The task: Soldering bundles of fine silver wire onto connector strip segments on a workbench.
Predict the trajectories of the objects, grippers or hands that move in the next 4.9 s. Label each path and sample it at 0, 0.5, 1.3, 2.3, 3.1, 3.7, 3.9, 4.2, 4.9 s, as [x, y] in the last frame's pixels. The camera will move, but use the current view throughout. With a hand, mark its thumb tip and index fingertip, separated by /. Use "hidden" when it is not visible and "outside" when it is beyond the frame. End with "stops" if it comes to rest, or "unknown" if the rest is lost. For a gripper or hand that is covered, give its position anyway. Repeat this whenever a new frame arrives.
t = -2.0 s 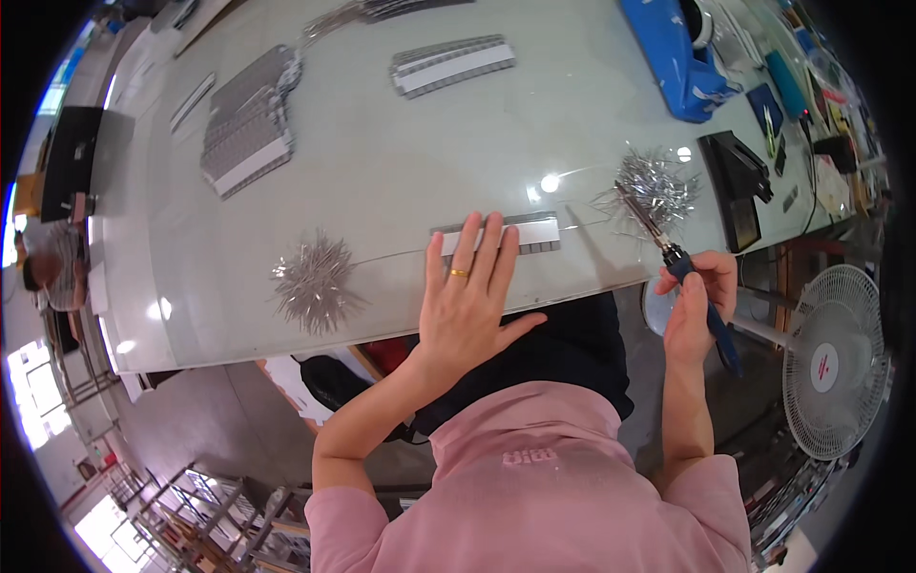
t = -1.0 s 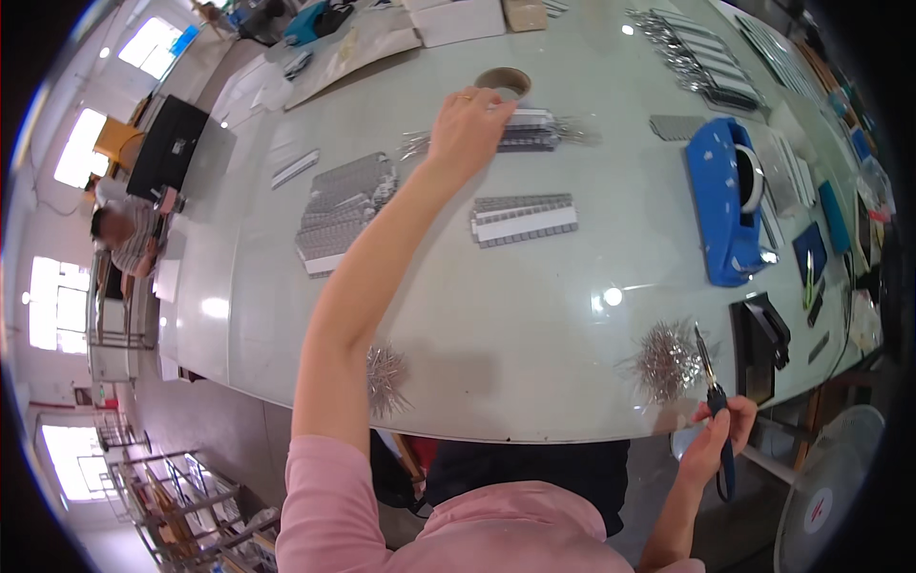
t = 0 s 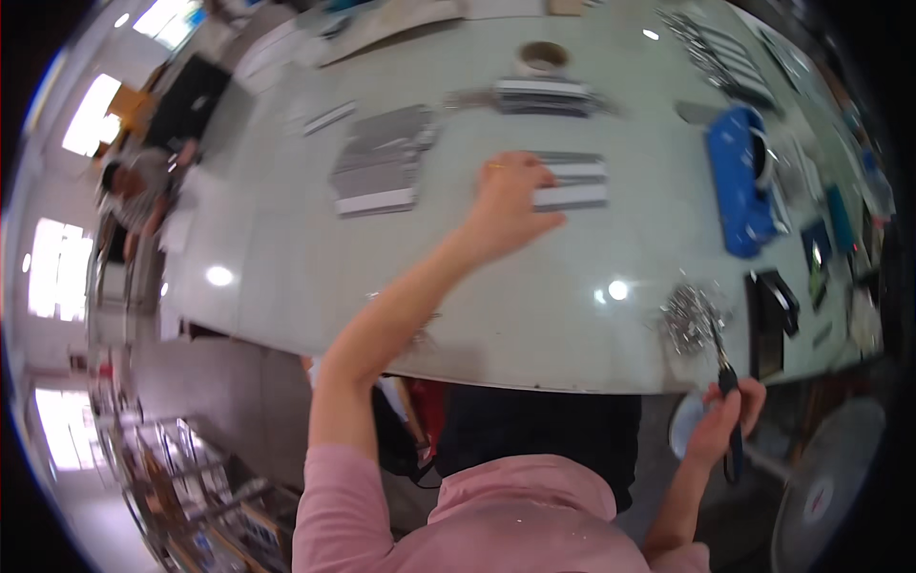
blue-handled soldering iron: [727, 380] [722, 385] [726, 401] [686, 407] [656, 400] [652, 398] [646, 397] [704, 400] [647, 382]
gray and white connector strip: [555, 196] [563, 201] [554, 260] [541, 327] [555, 335] [562, 334] stops
bundle of fine silver wires: [415, 329] [415, 329] [415, 329] [415, 329] [415, 329] [415, 329] [415, 329] [415, 329] [392, 311]
left hand: [561, 221]/[556, 186] [555, 226]/[547, 192] [527, 276]/[525, 243] [591, 383]/[619, 353] [537, 378]/[564, 347] [541, 377]/[569, 348] [543, 377]/[570, 348] [498, 364]/[506, 324] [434, 342]/[421, 305]
right hand: [736, 394]/[739, 386] [730, 400]/[735, 389] [733, 416]/[738, 402] [689, 418]/[700, 409] [658, 410]/[668, 405] [650, 408]/[665, 401] [644, 407]/[659, 401] [706, 409]/[714, 405] [654, 394]/[666, 382]

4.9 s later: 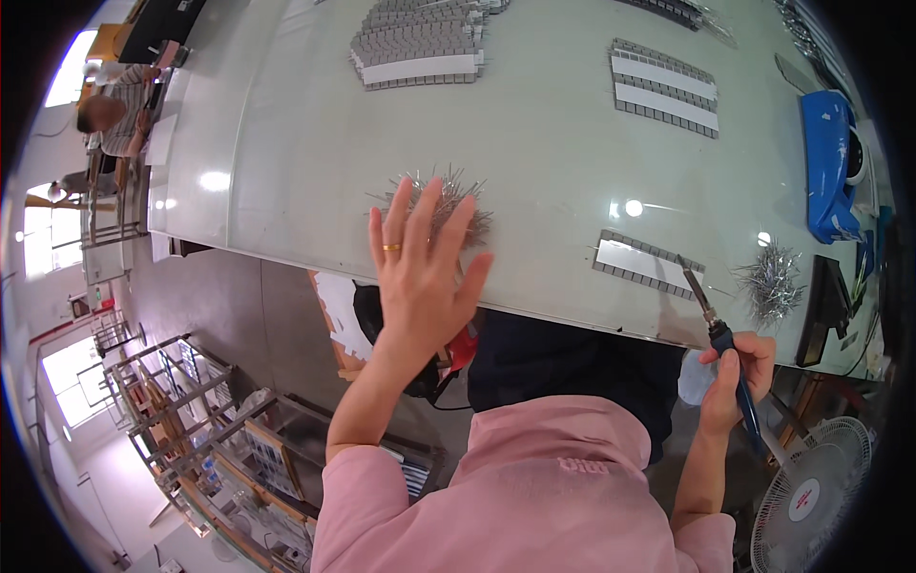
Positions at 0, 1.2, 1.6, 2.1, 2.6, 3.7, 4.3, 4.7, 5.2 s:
blue-handled soldering iron: [721, 338] [664, 330] [650, 322] [646, 317] [733, 312] [800, 361] [790, 342] [779, 370] [739, 338]
gray and white connector strip: [667, 106] [667, 106] [667, 106] [667, 106] [667, 106] [667, 106] [667, 106] [655, 139] [672, 246]
bundle of fine silver wires: [437, 215] [503, 198] [515, 198] [518, 195] [524, 204] stops
left hand: [485, 256]/[473, 207] [540, 293]/[546, 240] [542, 297]/[559, 245] [544, 297]/[561, 245] [612, 370]/[629, 333] [706, 212]/[723, 204] [655, 89]/[664, 65] [629, 155]/[626, 118] [631, 285]/[663, 236]
right hand: [728, 355]/[738, 343] [668, 351]/[687, 332] [649, 343]/[669, 326] [647, 338]/[665, 321] [731, 328]/[744, 310] [804, 378]/[807, 368] [794, 357]/[798, 350] [782, 383]/[787, 375] [737, 352]/[749, 346]

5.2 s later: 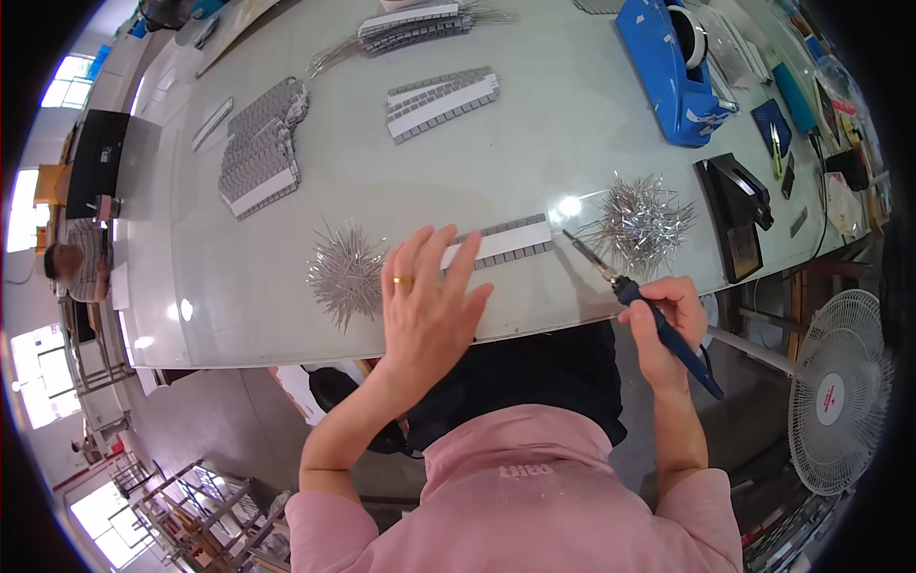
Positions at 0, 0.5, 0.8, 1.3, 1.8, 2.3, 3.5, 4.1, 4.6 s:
blue-handled soldering iron: [628, 292] [619, 297] [618, 293] [615, 300] [607, 303] [608, 300] [611, 297] [662, 293] [595, 308]
gray and white connector strip: [490, 245] [463, 260] [463, 259] [483, 261] [487, 259] [486, 261] [491, 258] [480, 263] [480, 263]
bundle of fine silver wires: [351, 274] [351, 274] [351, 274] [351, 274] [351, 274] [351, 274] [351, 274] [347, 269] [307, 302]
left hand: [483, 294]/[482, 240] [487, 327]/[477, 267] [501, 328]/[492, 265] [509, 327]/[510, 269] [507, 322]/[514, 270] [512, 322]/[515, 267] [512, 324]/[518, 270] [409, 318]/[379, 272] [389, 321]/[351, 285]
right hand: [633, 306]/[645, 295] [627, 312]/[638, 299] [624, 306]/[634, 295] [621, 309]/[634, 305] [605, 316]/[623, 310] [606, 318]/[624, 304] [610, 314]/[627, 300] [677, 310]/[686, 296] [600, 329]/[617, 305]

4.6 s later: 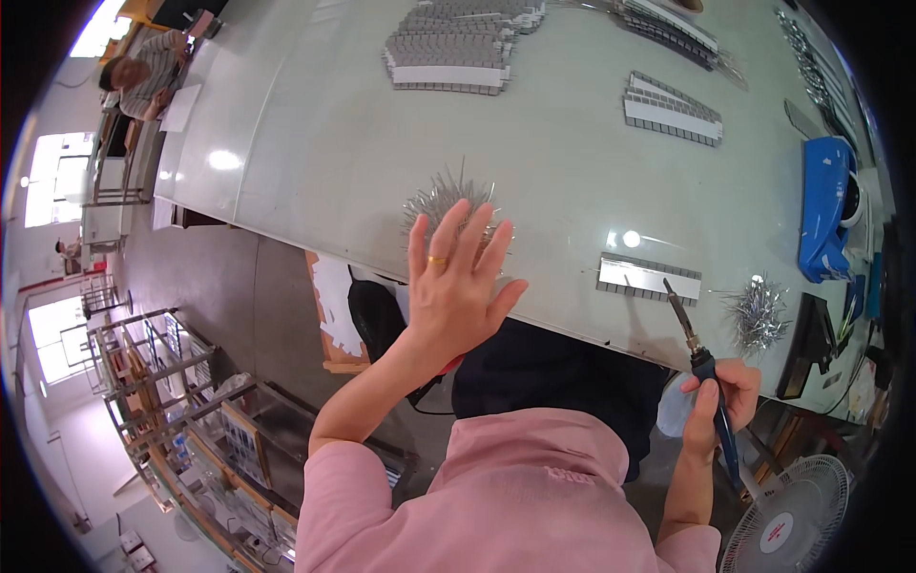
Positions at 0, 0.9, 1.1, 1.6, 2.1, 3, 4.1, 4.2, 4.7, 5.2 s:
blue-handled soldering iron: [704, 365] [647, 342] [640, 339] [636, 336] [672, 326] [756, 366] [765, 343] stops
gray and white connector strip: [650, 279] [650, 279] [650, 279] [650, 279] [650, 279] [628, 341] [662, 16] stops
gray and white connector strip: [674, 120] [674, 120] [674, 120] [674, 120] [674, 120] hidden [672, 117] [665, 115] [638, 234] [632, 268]
gray and white connector strip: [673, 100] [673, 100] [673, 100] [673, 100] [673, 100] [673, 100] [673, 100] [673, 100] [656, 218] [649, 248]
left hand: [516, 279]/[502, 225] [573, 324]/[577, 273] [571, 325]/[577, 273] [570, 327]/[578, 271] [590, 386]/[603, 367] [603, 352]/[626, 337] [649, 140]/[649, 104] [641, 133]/[635, 98] [606, 247]/[616, 212] [609, 261]/[638, 230]
right hand: [703, 385]/[720, 371] [646, 360]/[664, 349] [639, 358]/[658, 345] [639, 355]/[656, 343] [676, 339]/[691, 328] [762, 380]/[763, 372] [764, 358]/[769, 356] [762, 357]/[768, 354] [762, 344]/[768, 344] [759, 349]/[767, 349]

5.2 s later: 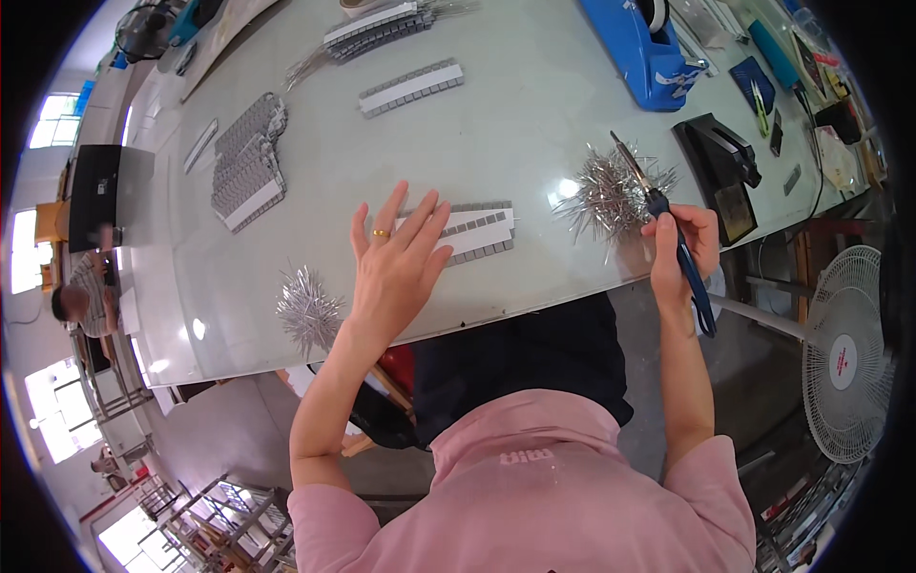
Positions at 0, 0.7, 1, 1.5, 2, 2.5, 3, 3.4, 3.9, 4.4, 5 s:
blue-handled soldering iron: [658, 205] [658, 206] [660, 208] [612, 287] [596, 288] [589, 283] [595, 274] [624, 260] [534, 283] [471, 295] [456, 300]
gray and white connector strip: [452, 221] [428, 184] stops
left hand: [440, 251]/[445, 211] [563, 297]/[559, 232] [551, 286]/[540, 225] [465, 316]/[466, 261] [475, 319]/[475, 264] [481, 321]/[476, 264] [467, 325]/[452, 273] [365, 334]/[337, 303] [417, 313]/[393, 273] [420, 314]/[406, 271] [408, 313]/[408, 273]
right hand: [659, 217]/[671, 210] [663, 218]/[672, 211] [664, 220]/[673, 212] [613, 301]/[627, 288] [598, 306]/[612, 291] [594, 298]/[603, 284] [601, 284]/[614, 274] [636, 266]/[641, 254] [544, 296]/[555, 274] [481, 310]/[484, 291] [472, 315]/[466, 302]

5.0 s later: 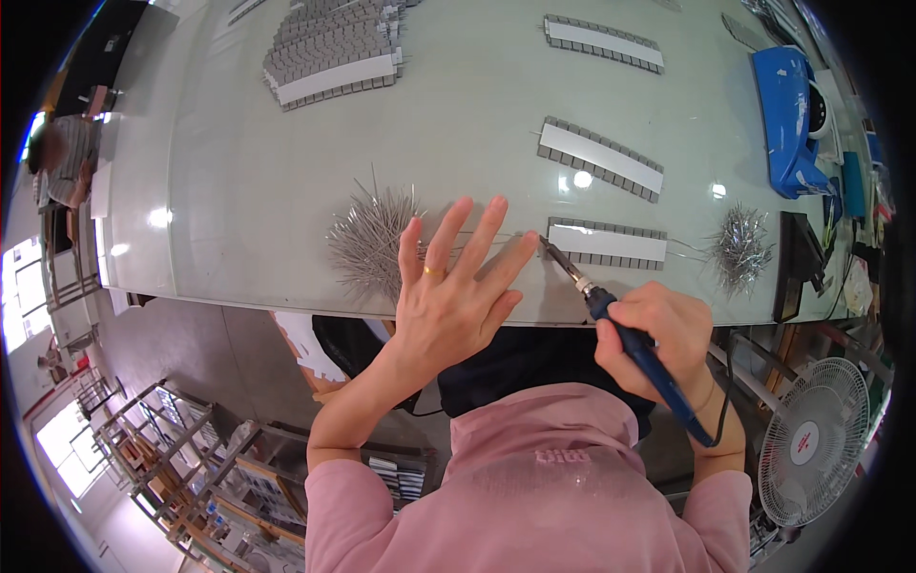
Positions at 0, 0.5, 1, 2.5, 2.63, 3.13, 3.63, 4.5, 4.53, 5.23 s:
blue-handled soldering iron: [603, 304] [673, 276] [738, 303] [749, 285] [751, 286] [706, 308] [699, 305] [704, 302] [704, 302] [685, 306]
gray and white connector strip: [608, 244] [608, 244] [601, 244] outside outside outside hidden hidden hidden hidden
gray and white connector strip: [603, 158] [603, 158] [603, 158] [603, 158] [603, 158] [581, 229] [593, 218] [593, 218] [594, 217] [601, 218]
left hand: [506, 287]/[526, 243] [565, 350]/[576, 315] [606, 338]/[609, 246] outside [585, 36]/[609, 9] [570, 294]/[599, 243] [591, 294]/[613, 234] [592, 296]/[615, 236] [591, 296]/[615, 236] [510, 293]/[498, 235]
right hand: [609, 323]/[624, 314] [676, 294]/[695, 275] [743, 313]/[750, 307] [751, 297]/[758, 293] [754, 298]/[759, 292] [709, 317]/[719, 311] [701, 316]/[711, 310] [703, 316]/[720, 309] [702, 317]/[720, 310] [685, 325]/[701, 310]

